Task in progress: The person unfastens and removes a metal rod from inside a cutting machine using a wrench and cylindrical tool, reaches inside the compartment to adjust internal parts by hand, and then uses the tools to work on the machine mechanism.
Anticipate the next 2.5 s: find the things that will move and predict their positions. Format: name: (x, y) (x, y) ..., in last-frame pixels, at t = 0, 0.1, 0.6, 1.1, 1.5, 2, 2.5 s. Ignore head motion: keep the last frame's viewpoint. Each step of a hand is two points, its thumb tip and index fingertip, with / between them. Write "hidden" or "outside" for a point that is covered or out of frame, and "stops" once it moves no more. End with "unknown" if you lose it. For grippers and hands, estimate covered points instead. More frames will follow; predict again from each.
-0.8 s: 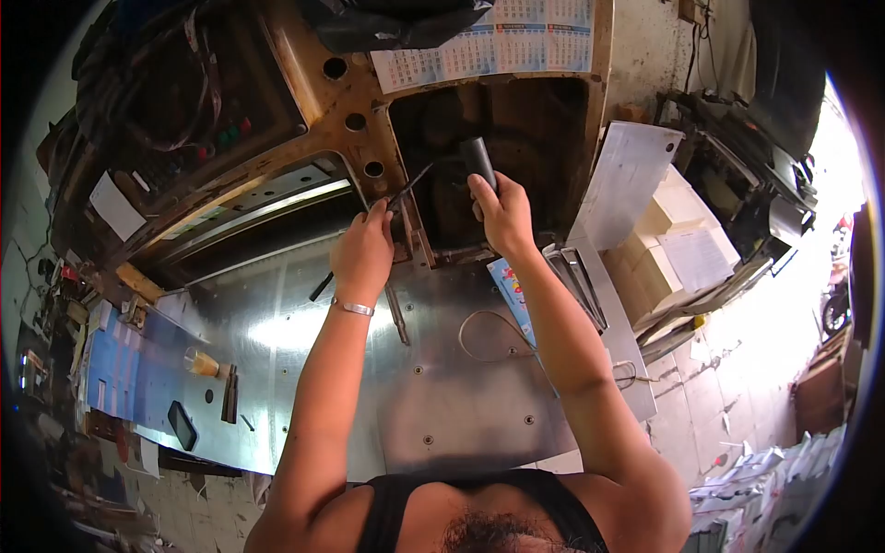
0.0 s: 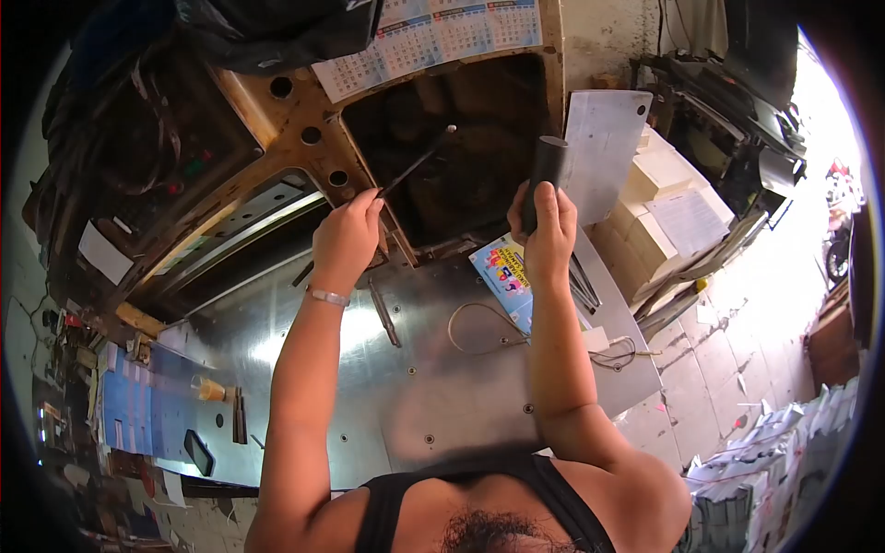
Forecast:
long thin metal wrench: (389, 191) (397, 186) (412, 195) stops
dark metal cylinder tool: (543, 182) (554, 182) (558, 181) (546, 182) (501, 188) (508, 190) (525, 190)
left hand: (377, 201)/(374, 195) (388, 197)/(384, 192) (398, 203)/(397, 196) stops
right hand: (545, 180)/(523, 201) (556, 182)/(532, 200) (562, 178)/(534, 193) (544, 179)/(530, 198) (488, 203)/(491, 208) (499, 196)/(502, 208) (501, 196)/(502, 203)

